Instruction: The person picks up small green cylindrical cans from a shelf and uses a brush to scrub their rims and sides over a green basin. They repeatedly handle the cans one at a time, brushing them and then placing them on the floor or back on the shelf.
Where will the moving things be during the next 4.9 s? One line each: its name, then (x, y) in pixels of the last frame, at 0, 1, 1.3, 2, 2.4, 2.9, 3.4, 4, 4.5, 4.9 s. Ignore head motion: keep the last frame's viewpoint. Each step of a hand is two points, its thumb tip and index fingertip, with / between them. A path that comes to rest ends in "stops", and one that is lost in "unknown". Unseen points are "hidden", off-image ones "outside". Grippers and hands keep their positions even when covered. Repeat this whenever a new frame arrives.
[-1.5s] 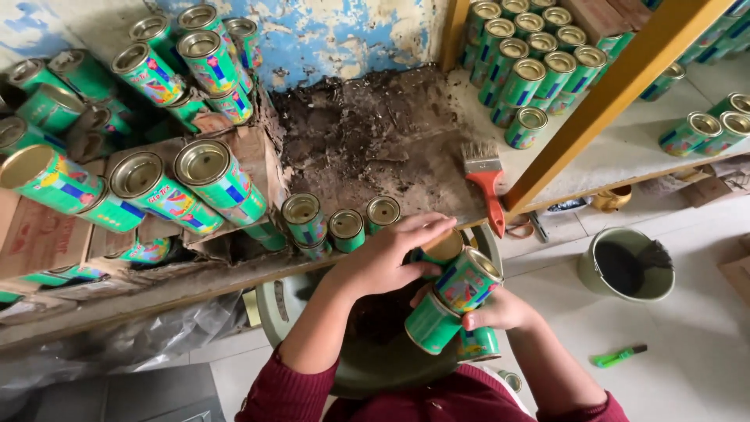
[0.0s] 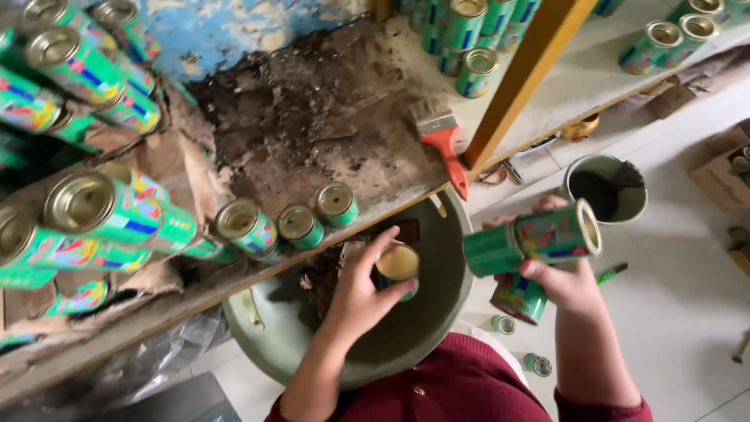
small green can: (560, 232) (593, 292) (566, 281) (495, 298) (501, 288) (499, 283) (508, 289) (497, 294) hidden hidden
small green can: (495, 250) (571, 282) (551, 278) hidden hidden hidden hidden hidden (541, 263) (541, 263)
small green can: (519, 298) (567, 324) (549, 316) (496, 333) (502, 322) (497, 316) (500, 326) (492, 314) (465, 311) (465, 311)
small green can: (397, 271) (525, 272) (526, 261) (533, 280) (523, 278) (512, 277) (515, 274) (519, 272) (528, 262) (533, 256)
left hand: (419, 284)/(398, 225) (502, 268)/(519, 262) (498, 258)/(514, 251) (503, 276)/(521, 270) (489, 277)/(505, 267) (487, 272)/(506, 264) (492, 270)/(511, 262) (496, 265)/(512, 262) (503, 258)/(520, 254) (515, 260)/(542, 236)
right hand: (516, 274)/(533, 205) (562, 292)/(577, 288) (540, 287)/(562, 278) (486, 310)/(501, 291) (496, 298)/(509, 282) (499, 292)/(508, 278) (503, 305)/(516, 309) (522, 295)/(517, 307) (518, 257)/(509, 257) (515, 260)/(509, 263)

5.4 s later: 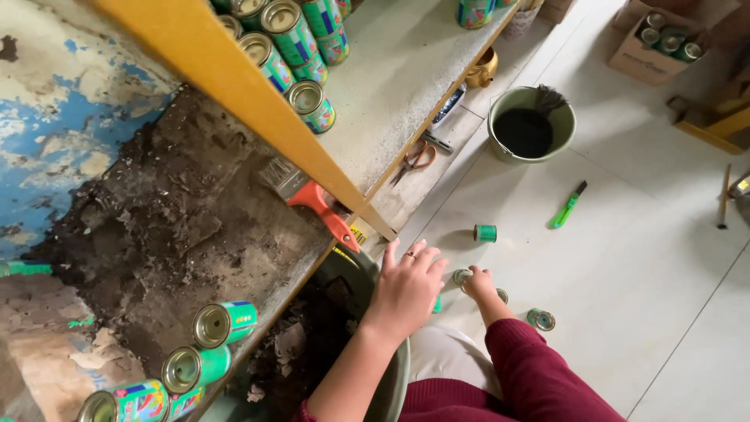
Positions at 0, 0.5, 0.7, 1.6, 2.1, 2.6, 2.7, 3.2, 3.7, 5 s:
small green can: (464, 279) (453, 297) (453, 297) (453, 297) (453, 297) hidden hidden hidden hidden hidden
small green can: (225, 322) (225, 322) (225, 322) (271, 299) (463, 242) (464, 283) (467, 282) (471, 276) hidden hidden
small green can: (196, 367) (196, 367) hidden hidden (464, 277) hidden hidden hidden hidden hidden
pair of small green cans: (138, 404) (138, 404) (138, 404) (180, 395) (229, 378) (478, 257) (486, 251) (480, 250) (472, 250) hidden
left hand: (437, 286)/(442, 264) (336, 337)/(331, 323) (175, 406)/(142, 394) (155, 378)/(152, 372) (187, 355)/(203, 372) (453, 245)/(460, 247) (469, 237)/(473, 241) (455, 256)/(463, 238) (451, 257)/(457, 240) (460, 270)/(455, 251)
right hand: (460, 280)/(469, 268) (427, 232)/(426, 227) (275, 337)/(252, 314) (241, 410)/(196, 332) (443, 265)/(460, 235) (453, 294)/(467, 279) (458, 293)/(472, 276) (479, 296)/(479, 271) (475, 251)/(474, 253) (486, 271)/(505, 281)

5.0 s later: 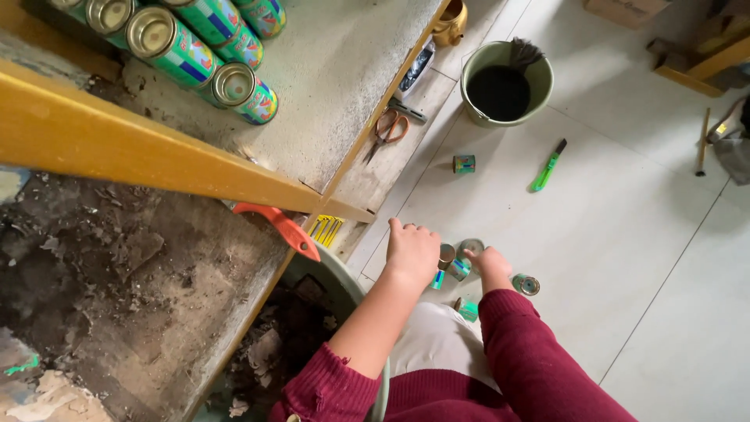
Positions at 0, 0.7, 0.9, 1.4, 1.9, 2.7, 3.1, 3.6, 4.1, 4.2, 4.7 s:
pair of small green cans: outside outside outside outside outside outside (505, 269) (483, 264) (476, 257) (472, 261) hidden
pair of small green cans: outside outside outside outside outside outside (448, 265) (479, 218) (468, 227) (465, 227) (461, 232)
left hand: (434, 264)/(428, 244) (435, 262)/(428, 253) (383, 337)/(372, 312) outside outside outside (442, 309)/(444, 251) (462, 229)/(492, 212) (442, 235)/(484, 218) (438, 236)/(479, 216) (454, 265)/(456, 206)
right hand: (465, 250)/(486, 256) (454, 228)/(459, 225) (434, 213)/(433, 215) outside outside outside (476, 288)/(541, 260) (464, 286)/(486, 249) (471, 270)/(474, 241) (466, 255)/(475, 234) (447, 232)/(468, 223)

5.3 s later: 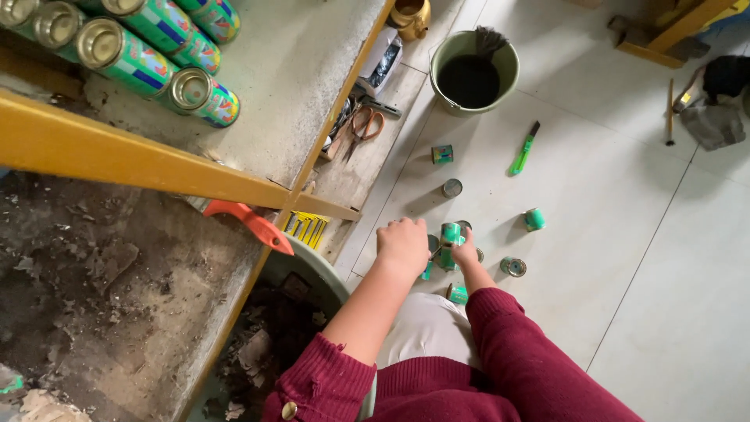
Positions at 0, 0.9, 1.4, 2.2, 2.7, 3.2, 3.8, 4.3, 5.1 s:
pair of small green cans: outside outside outside outside (186, 367) (451, 241) (436, 225) (450, 260) hidden
small green can: outside outside outside outside (413, 216) (472, 255) hidden hidden hidden
small green can: outside outside outside outside (406, 252) hidden hidden hidden hidden
left hand: (416, 236)/(417, 236) outside outside outside (226, 386)/(175, 361) (437, 264)/(435, 224) (437, 257)/(414, 222) (442, 267)/(418, 241) (424, 249)/(424, 258)
right hand: (451, 243)/(466, 226) (152, 399)/(114, 408) outside outside (404, 265)/(410, 204) (457, 277)/(479, 248) (463, 224)/(431, 216) (445, 232)/(447, 246) (437, 226)/(444, 218)

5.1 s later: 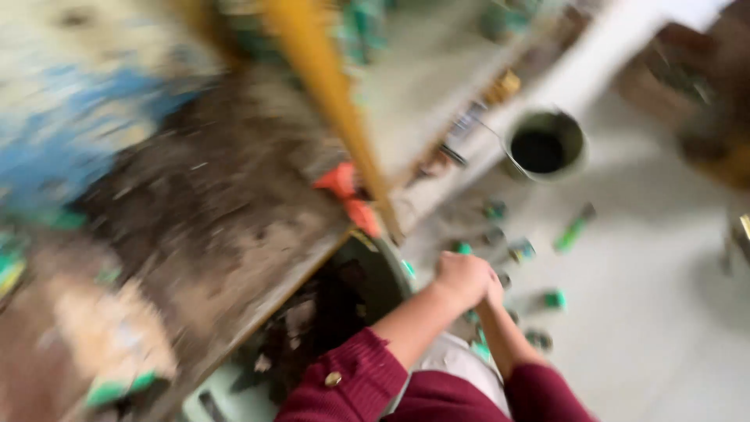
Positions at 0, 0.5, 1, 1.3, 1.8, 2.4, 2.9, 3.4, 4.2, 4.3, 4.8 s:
paintbrush with orange handle: (343, 188) (343, 188) (329, 177) (338, 172) (336, 217) (263, 355) (282, 336) (280, 348) (287, 355) (271, 375) (263, 361)
small green can: outside outside outside outside outside (188, 369) (225, 361) (230, 363) (231, 388) (238, 389) (247, 376)
left hand: (480, 271)/(476, 280) (202, 302)/(161, 296) outside outside outside (191, 399)/(157, 374) (215, 383)/(193, 364) (200, 391)/(208, 381) (240, 398)/(197, 387) (246, 397)/(206, 382) (252, 389)/(216, 377)
right hand: (479, 267)/(487, 263) (414, 254)/(402, 247) (334, 242)/(340, 199) (370, 222)/(337, 186) (380, 256)/(362, 232) (309, 388)/(284, 369) (321, 374)/(294, 361) (323, 381)/(297, 369) (321, 390)/(300, 378) (312, 395)/(290, 385) (298, 401)/(278, 394)

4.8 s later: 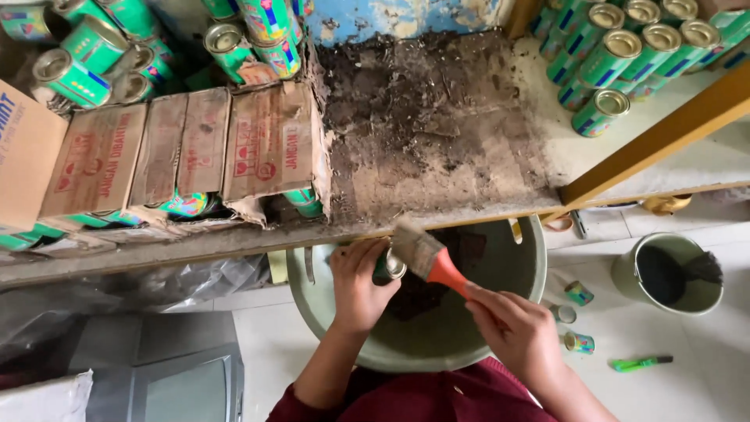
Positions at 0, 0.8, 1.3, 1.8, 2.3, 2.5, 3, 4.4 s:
paintbrush with orange handle: (434, 260) (474, 257) (441, 283) (438, 294) (489, 262) (456, 288) (522, 242) (604, 324)
small green can: (389, 264) (394, 263) (393, 259) (401, 273) (396, 261) (403, 256) (524, 311) hidden
left hand: (396, 275)/(387, 245) (395, 272)/(394, 246) (397, 276)/(403, 250) (398, 287)/(417, 259) (403, 275)/(355, 227) (406, 267)/(358, 221) (508, 327)/(508, 272) (593, 341)/(617, 326)
right hand: (470, 305)/(464, 288) (505, 300)/(497, 280) (491, 328)/(482, 307) (499, 338)/(470, 320) (533, 319)/(521, 295) (509, 328)/(500, 304) (537, 309)/(513, 291) (590, 342)/(589, 334)

